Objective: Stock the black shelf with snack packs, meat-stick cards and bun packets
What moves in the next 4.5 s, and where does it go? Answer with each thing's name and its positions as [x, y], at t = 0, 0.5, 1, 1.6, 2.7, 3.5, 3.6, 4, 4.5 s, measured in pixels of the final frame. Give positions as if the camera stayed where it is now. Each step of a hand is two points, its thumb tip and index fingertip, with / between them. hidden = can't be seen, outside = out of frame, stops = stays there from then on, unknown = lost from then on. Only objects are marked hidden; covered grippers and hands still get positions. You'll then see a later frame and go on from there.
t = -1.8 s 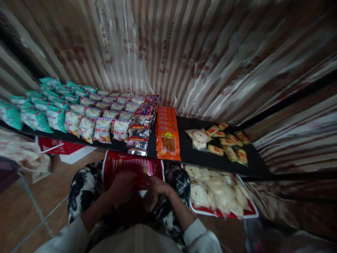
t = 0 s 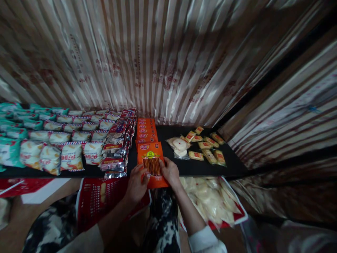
left hand: [145, 175]/[148, 171] [145, 172]/[148, 168] [143, 171]/[146, 167] [144, 173]/[146, 168] [152, 170]/[155, 161] [160, 163]/[156, 153] [160, 163]/[157, 153] [160, 165]/[159, 155] [162, 167]/[159, 155]
right hand: [161, 160]/[160, 159] [160, 157]/[160, 155] [162, 161]/[161, 158] [161, 160]/[162, 154] [159, 160]/[161, 155] [164, 160]/[160, 156] [164, 159]/[161, 156] [161, 149]/[159, 144] [161, 144]/[157, 142]

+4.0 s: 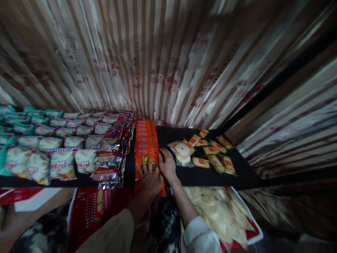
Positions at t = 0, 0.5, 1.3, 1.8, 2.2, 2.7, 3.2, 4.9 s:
orange meat-stick pack: [149, 174] [150, 174] [149, 176] [146, 176] [141, 174] stops
left hand: [161, 174]/[159, 161] [162, 176]/[159, 162] [164, 175]/[159, 163] [161, 175]/[156, 163] [154, 174]/[151, 162] stops
right hand: [161, 155]/[159, 149] [161, 150]/[157, 146] [159, 142]/[156, 140] [158, 142]/[154, 141] [154, 142]/[150, 142] [142, 141]/[143, 135] [139, 134]/[139, 130] unknown

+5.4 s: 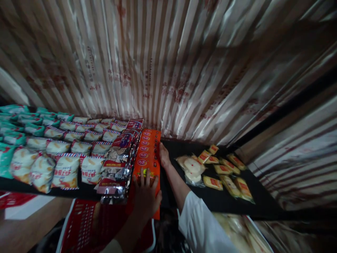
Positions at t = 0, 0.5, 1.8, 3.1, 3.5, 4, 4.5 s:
right hand: [161, 143]/[157, 143] [144, 143]/[144, 137] [141, 139]/[142, 135] [154, 140]/[154, 137] [142, 149]/[140, 145] [159, 188]/[155, 180] [166, 230]/[159, 219]

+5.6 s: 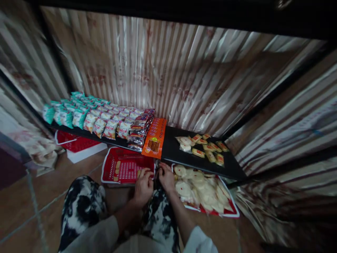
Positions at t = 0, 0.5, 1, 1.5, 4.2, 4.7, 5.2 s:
red basket of bun packets: [203, 190] [203, 190] [203, 190] [203, 190] hidden [184, 184] [184, 183]
left hand: [148, 180]/[153, 175] [149, 190]/[155, 186] [152, 201]/[155, 198] outside/[170, 248] unknown
right hand: [162, 170]/[158, 165] [163, 178]/[159, 173] [197, 210]/[193, 203] outside/[222, 240] unknown

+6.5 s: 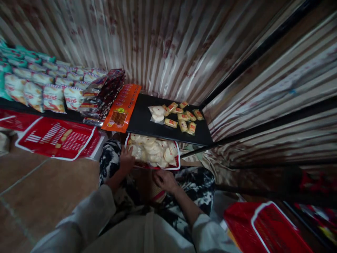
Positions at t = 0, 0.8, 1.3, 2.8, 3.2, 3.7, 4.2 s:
white bun packet with red label: [158, 110] [158, 110] [158, 110] [157, 107] [153, 95] [149, 93] [148, 92]
left hand: [132, 157]/[133, 148] [133, 156]/[134, 148] [134, 151]/[135, 144] [152, 108]/[149, 103] [149, 103]/[150, 95] [148, 101]/[149, 96] [147, 100]/[148, 97]
right hand: [156, 177]/[153, 176] [149, 183]/[146, 181] unknown

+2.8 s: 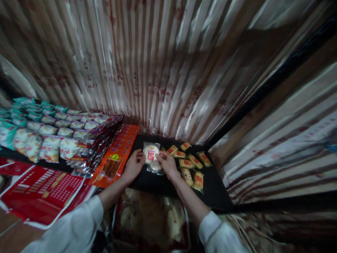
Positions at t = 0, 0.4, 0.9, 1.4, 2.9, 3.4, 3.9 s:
white bun packet with red label: [151, 154] [149, 137] [145, 134] stops
white bun packet with red label: [155, 166] [155, 166] [155, 166] [155, 166] [154, 159] [154, 160] [157, 157]
left hand: [144, 158]/[142, 151] [143, 149]/[145, 140] [144, 144]/[145, 138] [143, 142]/[144, 138] [152, 167]/[156, 160] [149, 166]/[155, 160] [151, 161]/[153, 155]
right hand: [155, 154]/[156, 155] [152, 139]/[152, 138] [149, 136]/[148, 135] [148, 136]/[148, 136] [161, 168]/[155, 157] [160, 170]/[155, 162] [167, 155]/[163, 154]

